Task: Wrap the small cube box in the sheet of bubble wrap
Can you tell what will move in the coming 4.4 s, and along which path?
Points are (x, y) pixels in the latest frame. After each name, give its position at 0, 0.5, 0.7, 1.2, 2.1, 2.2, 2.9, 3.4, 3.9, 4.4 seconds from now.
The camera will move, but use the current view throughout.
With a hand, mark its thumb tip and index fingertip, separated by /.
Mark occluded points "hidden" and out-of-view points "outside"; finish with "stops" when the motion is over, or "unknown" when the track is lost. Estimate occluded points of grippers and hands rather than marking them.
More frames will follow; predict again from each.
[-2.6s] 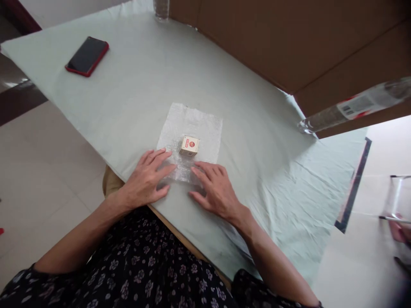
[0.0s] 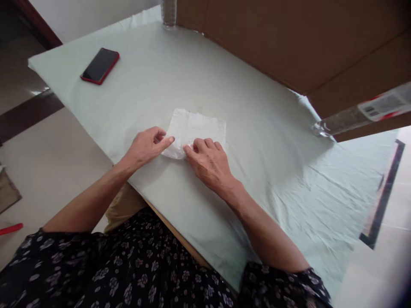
sheet of bubble wrap: (195, 137) (195, 136) (197, 135) (201, 133) (209, 139) (209, 141) (203, 138) (203, 137) (201, 133) (200, 137)
left hand: (173, 140)/(166, 138) (178, 145)/(165, 148) (178, 147)/(169, 147) (184, 141)/(181, 142) (195, 149)/(198, 150) (196, 150)/(199, 150) (196, 151)/(199, 152) (196, 151)/(200, 152) (195, 153)/(198, 138) (195, 153)/(198, 148)
right hand: (194, 152)/(188, 151) (194, 152)/(188, 153) (195, 151)/(188, 153) (192, 153)/(188, 150) (218, 160)/(228, 149) (214, 155)/(229, 142) (205, 145)/(215, 125) (204, 145)/(213, 131) (200, 160)/(201, 135) (215, 139)/(216, 133)

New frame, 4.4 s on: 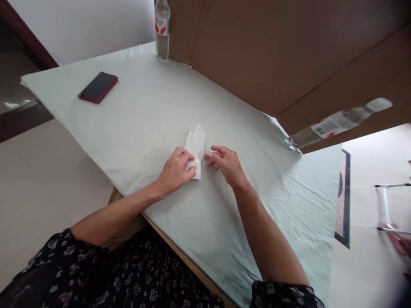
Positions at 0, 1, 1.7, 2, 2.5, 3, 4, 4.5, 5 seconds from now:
sheet of bubble wrap: (195, 152) (195, 155) (191, 170) (191, 173) (194, 166) (197, 161) stops
left hand: (191, 166)/(193, 162) (190, 165)/(195, 158) (192, 168)/(190, 157) (182, 173)/(191, 162) (191, 165)/(190, 160) (196, 157)/(190, 154) (193, 164)/(192, 156) (195, 167)/(193, 160) (196, 162)/(194, 159)
right hand: (207, 154)/(207, 148) (196, 140)/(194, 139) (197, 168)/(192, 168) (194, 182)/(190, 170) (198, 166)/(193, 161) (195, 168)/(195, 153) (195, 167)/(202, 144) (195, 169)/(196, 146) (209, 151)/(208, 147)

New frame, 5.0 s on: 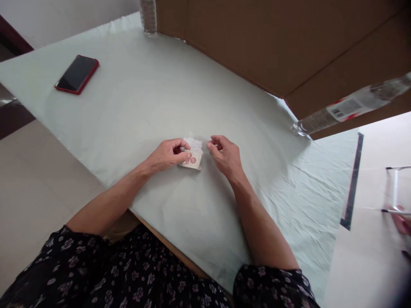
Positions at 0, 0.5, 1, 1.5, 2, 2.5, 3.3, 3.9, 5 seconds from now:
left hand: (190, 156)/(189, 153) (191, 155)/(191, 152) (191, 156)/(186, 131) (186, 157)/(185, 132) (187, 158)/(186, 133) (187, 158)/(185, 132) (187, 158)/(186, 132) (187, 158)/(186, 133) (183, 148)/(185, 137)
right hand: (206, 143)/(205, 137) (196, 145)/(196, 147) (191, 156)/(194, 141) (187, 158)/(192, 139) (191, 138)/(189, 140) (195, 141)/(194, 143) (210, 131)/(209, 138) (203, 132)/(206, 140) (191, 144)/(189, 139)

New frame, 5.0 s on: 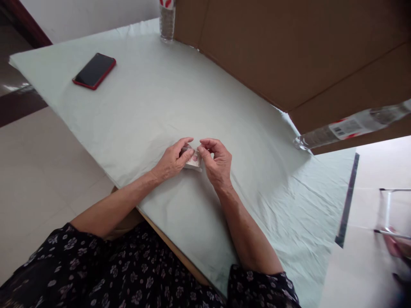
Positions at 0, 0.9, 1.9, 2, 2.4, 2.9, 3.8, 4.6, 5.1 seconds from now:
small cream cube box with red logo: (193, 160) (191, 160) (190, 161) (190, 160) (190, 162) (192, 167) (245, 161) stops
sheet of bubble wrap: (193, 159) (191, 160) (189, 161) (189, 160) (190, 160) (193, 161) (191, 156) (191, 141) (190, 144)
left hand: (192, 151)/(194, 140) (175, 136)/(179, 133) (185, 148)/(188, 143) (186, 149)/(189, 144) (187, 152)/(189, 141) (191, 161)/(194, 136) (186, 144)/(191, 139) (166, 136)/(167, 133) (178, 138)/(179, 135)
right hand: (200, 147)/(199, 143) (222, 156)/(221, 150) (196, 160)/(194, 156) (194, 159)/(193, 157) (197, 147)/(193, 150) (209, 121)/(208, 129) (199, 149)/(202, 154) (217, 139)/(217, 143) (204, 148)/(203, 142)

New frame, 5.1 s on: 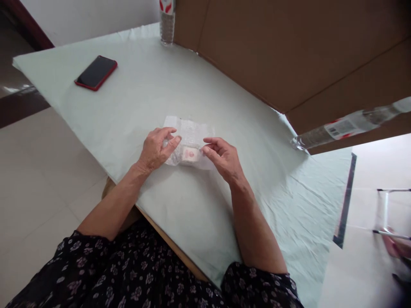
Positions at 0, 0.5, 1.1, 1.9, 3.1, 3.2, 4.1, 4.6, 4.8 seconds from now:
small cream cube box with red logo: (190, 155) (190, 155) (190, 155) (190, 155) (190, 155) (246, 161) (186, 154) stops
sheet of bubble wrap: (189, 144) (187, 156) stops
left hand: (177, 138)/(178, 135) (177, 167)/(178, 149) (182, 178)/(181, 148) (180, 170)/(181, 145) (173, 168)/(171, 149) (174, 169)/(171, 146) (176, 172)/(173, 144) (174, 170)/(172, 143) (168, 170)/(168, 148)
right hand: (202, 147)/(201, 142) (196, 164)/(195, 153) (243, 163)/(253, 149) (194, 156)/(198, 143) (238, 163)/(253, 144) (239, 164)/(247, 150) (187, 162)/(185, 146) (187, 163)/(186, 146) (194, 169)/(195, 151)

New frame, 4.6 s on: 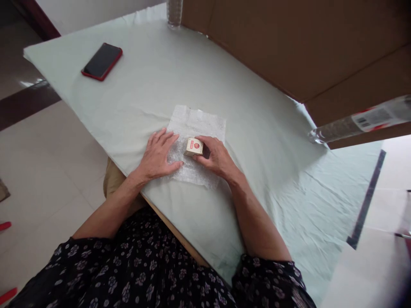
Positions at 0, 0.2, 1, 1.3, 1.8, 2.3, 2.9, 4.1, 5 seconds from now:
sheet of bubble wrap: (195, 146) (195, 146) (197, 132) (198, 132) (198, 133) (198, 132) (196, 132) (209, 139) (205, 133)
left hand: (181, 162)/(179, 135) (175, 162)/(175, 140) (191, 149)/(189, 150) (192, 142)/(190, 143) (192, 142)/(189, 145) (189, 141)/(186, 140) (173, 144)/(165, 133) (197, 145)/(197, 147) (195, 148)/(203, 141)
right hand: (194, 155)/(193, 138) (201, 161)/(203, 143) (205, 149)/(204, 152) (203, 142)/(204, 145) (204, 143)/(205, 146) (195, 151)/(189, 151) (193, 149)/(189, 150) (223, 157)/(231, 150) (205, 142)/(214, 127)

